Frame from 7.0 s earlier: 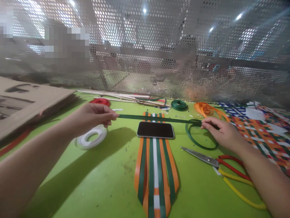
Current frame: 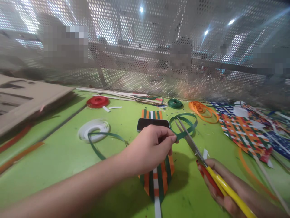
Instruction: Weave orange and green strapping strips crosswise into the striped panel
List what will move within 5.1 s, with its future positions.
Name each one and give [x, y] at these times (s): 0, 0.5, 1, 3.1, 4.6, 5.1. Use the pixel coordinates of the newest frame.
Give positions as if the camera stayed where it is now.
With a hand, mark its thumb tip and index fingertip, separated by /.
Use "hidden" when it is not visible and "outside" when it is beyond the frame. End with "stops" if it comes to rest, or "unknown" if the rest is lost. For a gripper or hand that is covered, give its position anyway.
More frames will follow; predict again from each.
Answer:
long green strapping strip: [122, 140] [122, 140] [123, 138] [186, 78] [164, 146] [146, 133]
loose green strapping coil: [184, 124] [185, 126] [194, 118] stops
scissors with red and yellow handles: hidden [204, 166] hidden [198, 135] stops
left hand: [178, 138]/[172, 151] [178, 138]/[172, 151] [176, 131]/[171, 145] [182, 72]/[189, 84] [145, 131]/[146, 131] [132, 124]/[141, 127]

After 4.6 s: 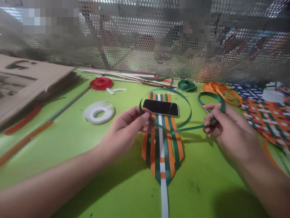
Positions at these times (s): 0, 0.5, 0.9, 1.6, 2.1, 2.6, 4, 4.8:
long green strapping strip: [172, 131] [153, 117] [158, 129] [166, 138] [185, 122] [172, 148] [151, 120] [145, 109]
left hand: [151, 115]/[153, 115] [137, 107]/[146, 110] [157, 120]/[155, 118] [167, 133]/[166, 130] [159, 127]/[159, 126] [175, 144]/[179, 141] [120, 89]/[127, 88] [97, 79]/[98, 77]
right hand: [212, 108]/[205, 108] [212, 109]/[215, 98] [196, 129]/[188, 115] [180, 145]/[173, 132] [186, 131]/[179, 127] [179, 151]/[171, 158] [176, 144]/[177, 155] [184, 135]/[180, 133]

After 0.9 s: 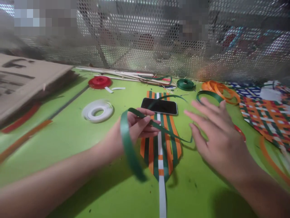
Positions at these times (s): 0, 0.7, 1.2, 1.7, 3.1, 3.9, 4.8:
long green strapping strip: [156, 126] [164, 135] [183, 120] [169, 145] [149, 118] [143, 107] [162, 93]
left hand: [155, 117]/[153, 116] [165, 130]/[163, 127] [156, 124]/[157, 123] [172, 140]/[176, 137] [118, 86]/[125, 86] [95, 77]/[96, 75] [107, 80]/[105, 81]
right hand: [194, 126]/[186, 113] [178, 142]/[170, 129] [183, 128]/[177, 124] [176, 147]/[168, 154] [174, 141]/[175, 151] [182, 132]/[178, 131] [215, 107]/[216, 108]

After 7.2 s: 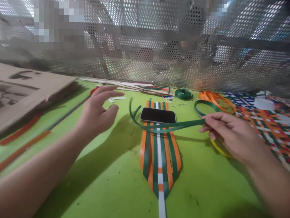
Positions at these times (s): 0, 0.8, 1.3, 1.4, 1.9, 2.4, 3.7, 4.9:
long green strapping strip: [167, 128] [166, 153] [168, 153] [170, 155] [175, 128] [180, 103] [145, 155] [170, 146]
left hand: [120, 106]/[126, 97] [161, 154]/[162, 164] [160, 154]/[161, 162] [161, 156]/[163, 164] [147, 136]/[149, 136] [132, 110]/[123, 122] [137, 118]/[145, 110] [150, 126]/[151, 125]
right hand: [204, 120]/[203, 120] [175, 154]/[178, 163] [179, 161]/[193, 173] [181, 162]/[198, 174] [215, 127]/[215, 137] [238, 111]/[238, 117] [170, 168]/[163, 157] [184, 140]/[195, 110]

